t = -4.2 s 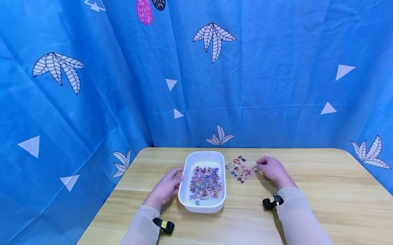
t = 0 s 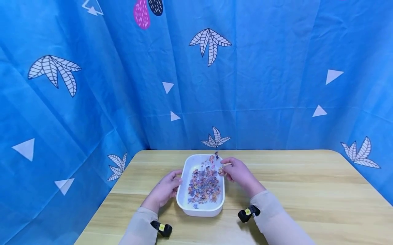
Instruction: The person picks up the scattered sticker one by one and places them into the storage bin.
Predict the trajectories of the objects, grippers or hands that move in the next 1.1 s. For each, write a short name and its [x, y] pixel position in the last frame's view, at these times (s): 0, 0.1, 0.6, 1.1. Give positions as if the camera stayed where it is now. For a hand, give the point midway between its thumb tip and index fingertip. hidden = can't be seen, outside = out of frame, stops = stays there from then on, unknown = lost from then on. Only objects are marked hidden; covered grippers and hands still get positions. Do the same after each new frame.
right hand: [220, 166] [220, 166] [217, 167] [211, 174]

